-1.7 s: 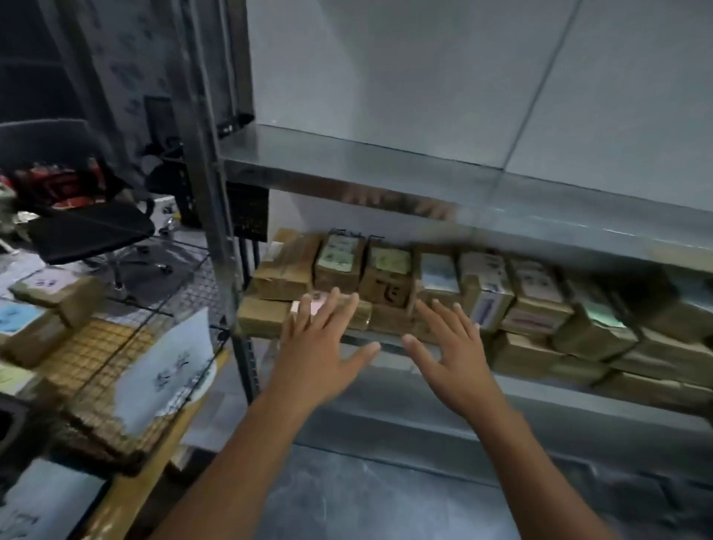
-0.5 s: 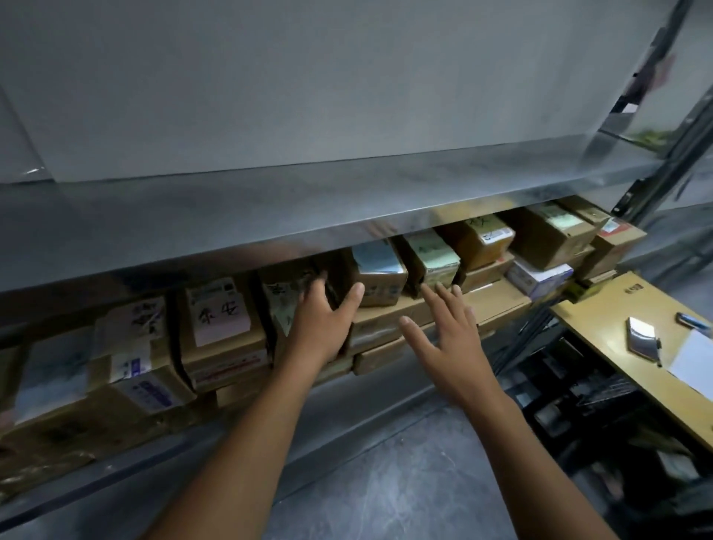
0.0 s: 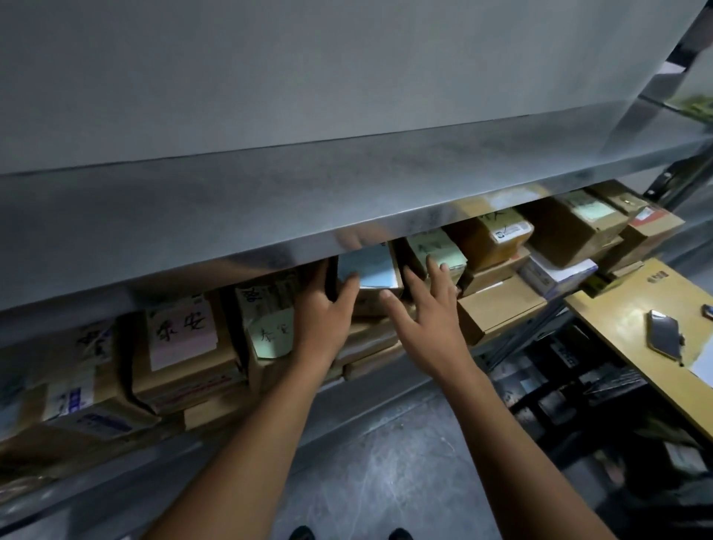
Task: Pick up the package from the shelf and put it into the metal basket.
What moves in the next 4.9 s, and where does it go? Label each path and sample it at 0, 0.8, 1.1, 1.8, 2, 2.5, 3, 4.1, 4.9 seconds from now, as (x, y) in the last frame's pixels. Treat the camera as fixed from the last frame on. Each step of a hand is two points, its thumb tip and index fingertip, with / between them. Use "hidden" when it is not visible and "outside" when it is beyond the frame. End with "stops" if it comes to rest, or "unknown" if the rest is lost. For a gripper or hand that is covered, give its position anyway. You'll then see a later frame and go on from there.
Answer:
small cardboard box with blue note: (369, 278) (390, 319) (346, 435) hidden hidden hidden hidden hidden hidden
left hand: (355, 272)/(344, 251) (383, 363)/(340, 333) (334, 483)/(270, 443) unknown
right hand: (384, 290)/(405, 263) (421, 356)/(411, 307) (377, 451)/(361, 376) unknown

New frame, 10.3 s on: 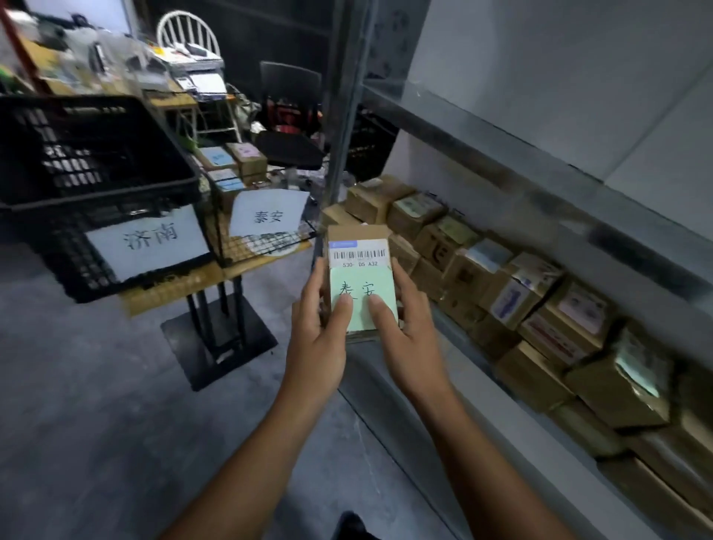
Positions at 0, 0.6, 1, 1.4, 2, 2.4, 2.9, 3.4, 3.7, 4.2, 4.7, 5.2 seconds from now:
narrow cardboard box with green note: (360, 281) (274, 187) (276, 148) (255, 124) (258, 164) (253, 174) (248, 180) stops
left hand: (349, 292)/(325, 253) (267, 189)/(248, 165) (270, 147)/(254, 124) (236, 106)/(224, 97) (217, 133)/(203, 121) (219, 132)/(203, 131) (221, 138)/(205, 143) (220, 136)/(204, 142) (220, 128)/(208, 129) (250, 119)/(247, 107) (388, 192)/(399, 171) (654, 380)/(668, 338)
right hand: (374, 295)/(392, 256) (288, 188)/(294, 164) (291, 146)/(294, 127) (266, 119)/(270, 103) (261, 153)/(265, 150) (257, 165)/(258, 161) (250, 181)/(257, 170) (249, 180)/(261, 166) (254, 169)/(263, 160) (278, 127)/(297, 119) (406, 204)/(436, 200) (701, 418)/outside

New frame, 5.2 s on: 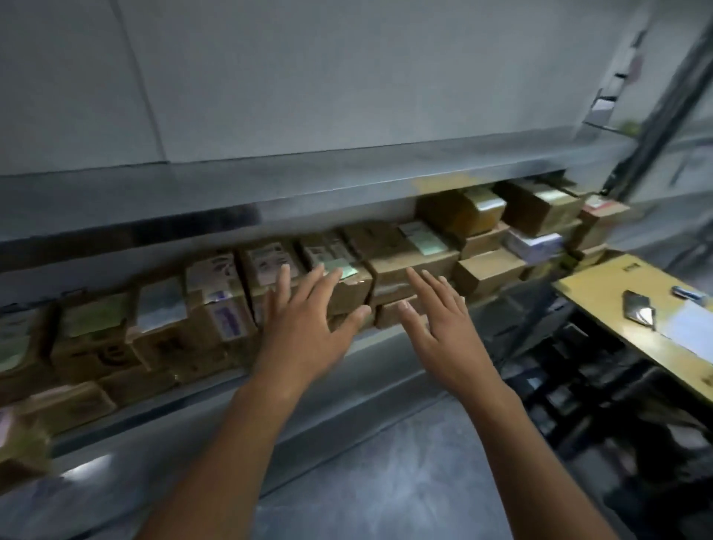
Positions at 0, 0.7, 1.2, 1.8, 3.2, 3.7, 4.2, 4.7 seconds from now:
orange-taped box with yellow note: (466, 210) (466, 210) (466, 210) (476, 214) outside outside outside outside
left hand: (366, 302)/(339, 260) (479, 232)/(452, 224) (482, 202)/(463, 213) (485, 205)/(481, 205) outside outside unknown
right hand: (403, 301)/(409, 266) (531, 255)/(536, 238) (519, 221)/(524, 208) (520, 204)/(503, 199) outside/(166, 463) outside outside outside

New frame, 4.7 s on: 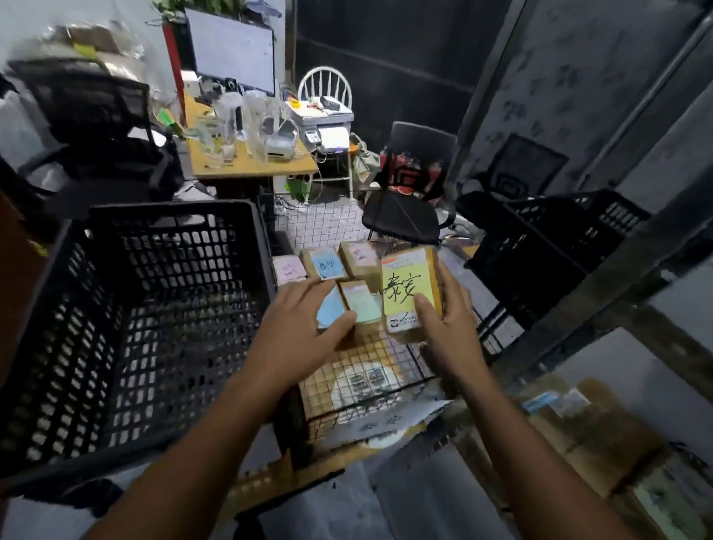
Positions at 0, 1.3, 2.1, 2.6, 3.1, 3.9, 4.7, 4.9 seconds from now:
orange-taped box with yellow note: (409, 292) (377, 292) (382, 288) (378, 292) (381, 299) stops
left hand: (351, 310)/(334, 276) (343, 280)/(326, 275) (345, 291)/(324, 286) (342, 293)/(322, 288) (346, 290)/(330, 283) (459, 473)/(473, 390) unknown
right hand: (419, 292)/(440, 257) (387, 293)/(392, 270) (376, 301)/(385, 281) (374, 303)/(380, 284) (378, 286)/(392, 266) (534, 531)/(576, 481) unknown

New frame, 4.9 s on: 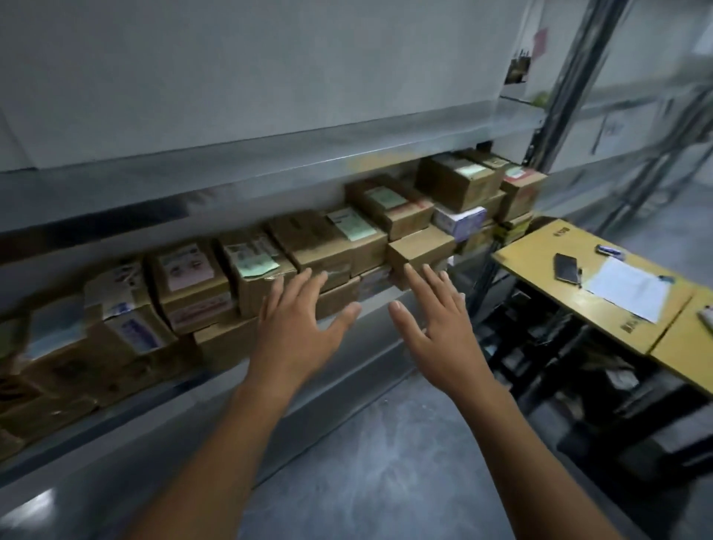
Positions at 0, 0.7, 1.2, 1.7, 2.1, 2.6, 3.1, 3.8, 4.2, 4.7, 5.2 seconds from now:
flat cardboard box with red print and green note: (390, 206) (390, 206) (390, 206) (397, 206) (408, 206) (397, 230) (278, 406) outside outside hidden hidden
left hand: (355, 303)/(324, 268) (404, 221)/(385, 209) (401, 212)/(384, 206) (407, 219)/(395, 211) (413, 215)/(406, 206) (410, 248)/(393, 239) (316, 447)/(229, 474) outside unknown
right hand: (396, 302)/(407, 262) (430, 226)/(439, 210) (422, 208)/(428, 193) (431, 205)/(430, 195) (446, 209)/(447, 194) (436, 247)/(440, 212) (356, 419)/(327, 332) outside outside unknown

